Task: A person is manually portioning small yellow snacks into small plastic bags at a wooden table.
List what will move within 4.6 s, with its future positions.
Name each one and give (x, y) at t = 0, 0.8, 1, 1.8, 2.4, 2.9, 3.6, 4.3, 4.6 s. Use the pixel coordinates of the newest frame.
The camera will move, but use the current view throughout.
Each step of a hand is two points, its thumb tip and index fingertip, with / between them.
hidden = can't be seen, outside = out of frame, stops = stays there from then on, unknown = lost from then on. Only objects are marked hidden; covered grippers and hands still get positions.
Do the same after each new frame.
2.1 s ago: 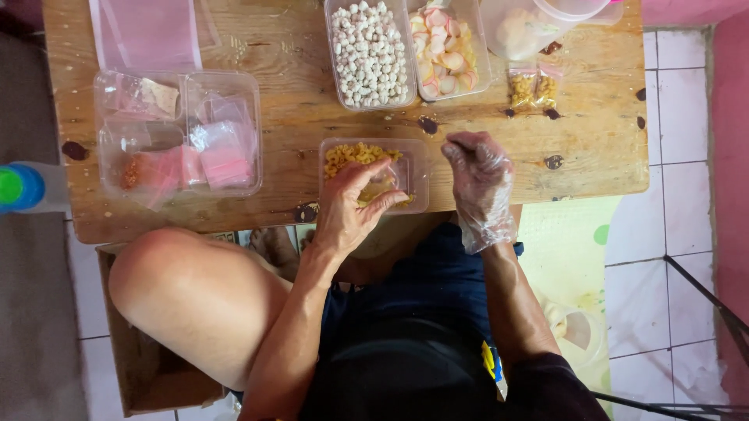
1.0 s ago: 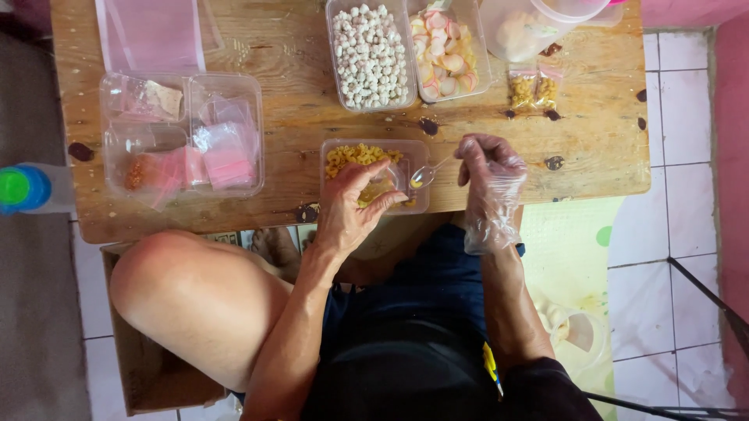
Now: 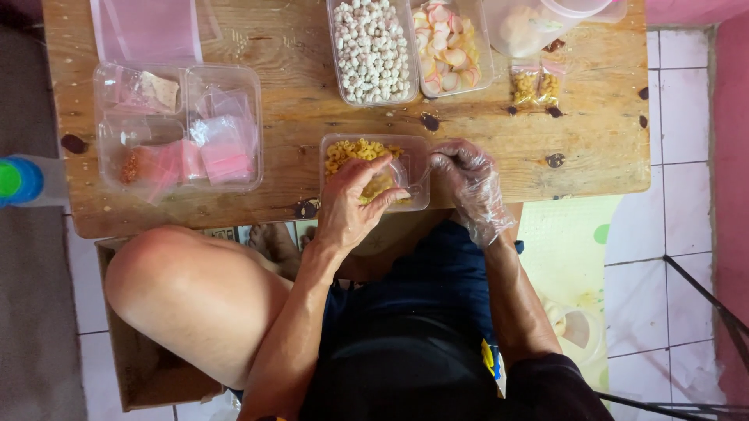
clear plastic spoon: (421, 178) (422, 177) (425, 176) (431, 157) (425, 177) (424, 159) (437, 160) (422, 176) (421, 179)
right hand: (429, 154)/(432, 154) (433, 151)/(435, 154) (445, 151)/(442, 158) (464, 135)/(461, 137) (446, 152)/(443, 155) (455, 139)/(457, 138) (478, 138)/(476, 137) (434, 150)/(432, 153) (439, 147)/(436, 152)

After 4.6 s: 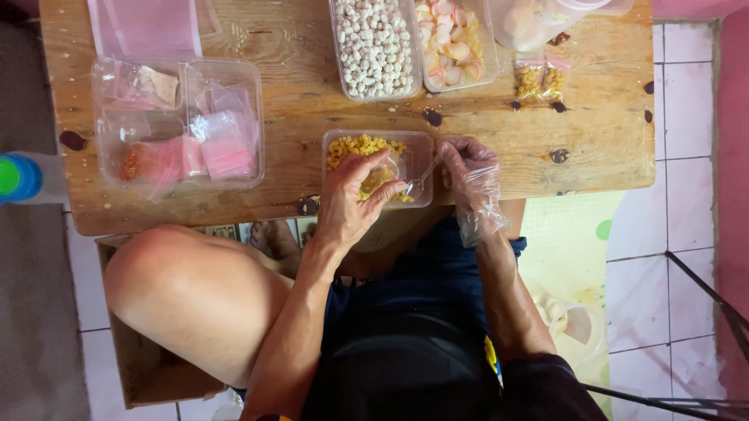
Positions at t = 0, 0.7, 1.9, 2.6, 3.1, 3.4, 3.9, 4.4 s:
clear plastic spoon: (424, 174) (437, 143) (416, 150) (421, 172) (433, 148) (405, 161) (433, 156) (419, 174)
right hand: (441, 142)/(439, 147) (474, 119)/(473, 118) (442, 124)/(442, 126) (437, 149)/(436, 152) (471, 118)/(468, 123) (430, 144)/(433, 146) (470, 138)/(469, 136) (442, 150)/(439, 155)

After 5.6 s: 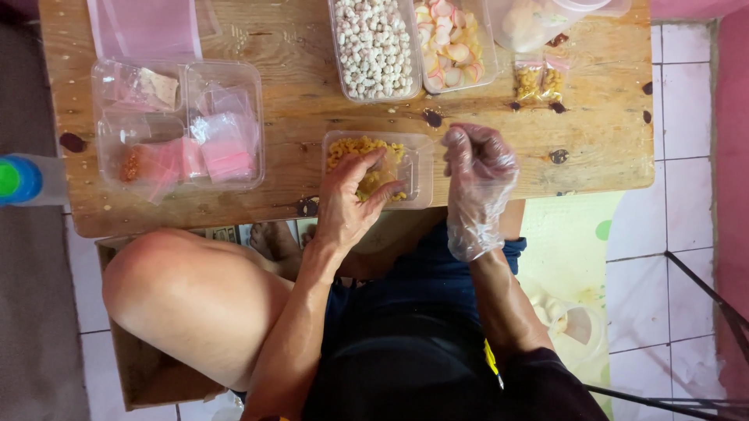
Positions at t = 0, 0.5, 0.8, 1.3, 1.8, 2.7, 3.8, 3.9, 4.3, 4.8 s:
clear plastic spoon: (421, 152) (420, 169) (420, 176) (440, 156) (430, 157) (418, 177) (418, 180) (422, 178) (426, 146) hidden
right hand: (451, 127)/(449, 131) (447, 147)/(444, 149) (437, 153)/(437, 154) (483, 128)/(478, 133) (459, 140)/(457, 143) (437, 154)/(435, 159) (441, 153)/(438, 159) (446, 154)/(442, 159) (459, 122)/(456, 126) (448, 165)/(452, 168)

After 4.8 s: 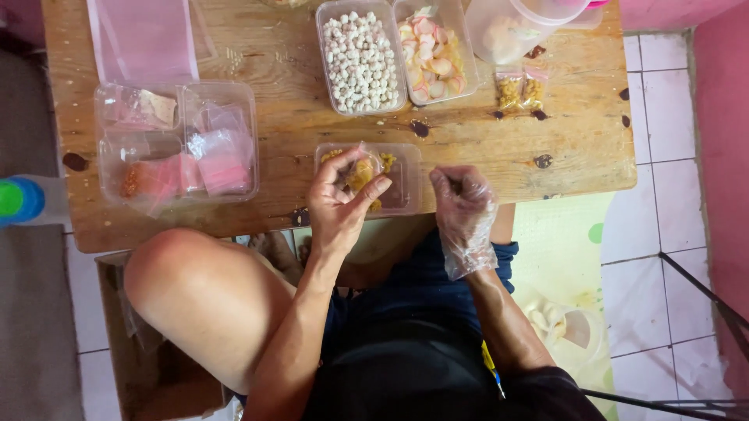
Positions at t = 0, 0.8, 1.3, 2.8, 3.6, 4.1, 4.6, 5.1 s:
small clear zip bag of yellow snacks: (362, 172) (460, 157) (433, 146) (428, 152) (437, 165) (436, 173) stops
left hand: (386, 181)/(359, 149) (454, 175)/(452, 138) (437, 140)/(442, 121) (420, 140)/(419, 135) (433, 151)/(435, 151) (436, 157)/(432, 158) (437, 160)/(426, 141) (431, 162)/(424, 151)
right hand: (433, 171)/(437, 173) (486, 149)/(490, 142) (442, 164)/(455, 138) (408, 179)/(423, 147) (415, 173)/(427, 154) (444, 161)/(443, 157) (448, 157)/(446, 162) (441, 162)/(439, 166)

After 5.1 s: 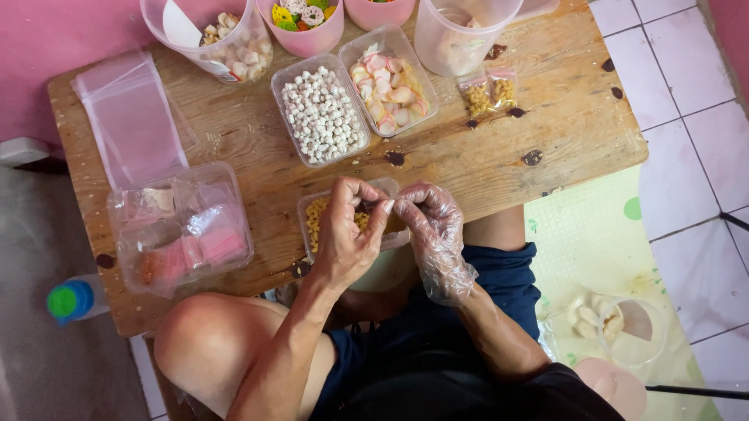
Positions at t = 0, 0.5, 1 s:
small clear zip bag of yellow snacks: (394, 216) (398, 215) (466, 144)
left hand: (386, 202)/(375, 194) (382, 204)/(367, 205) (374, 197)/(345, 194)
right hand: (397, 199)/(398, 202) (406, 194)/(405, 203) (471, 128)/(486, 127)

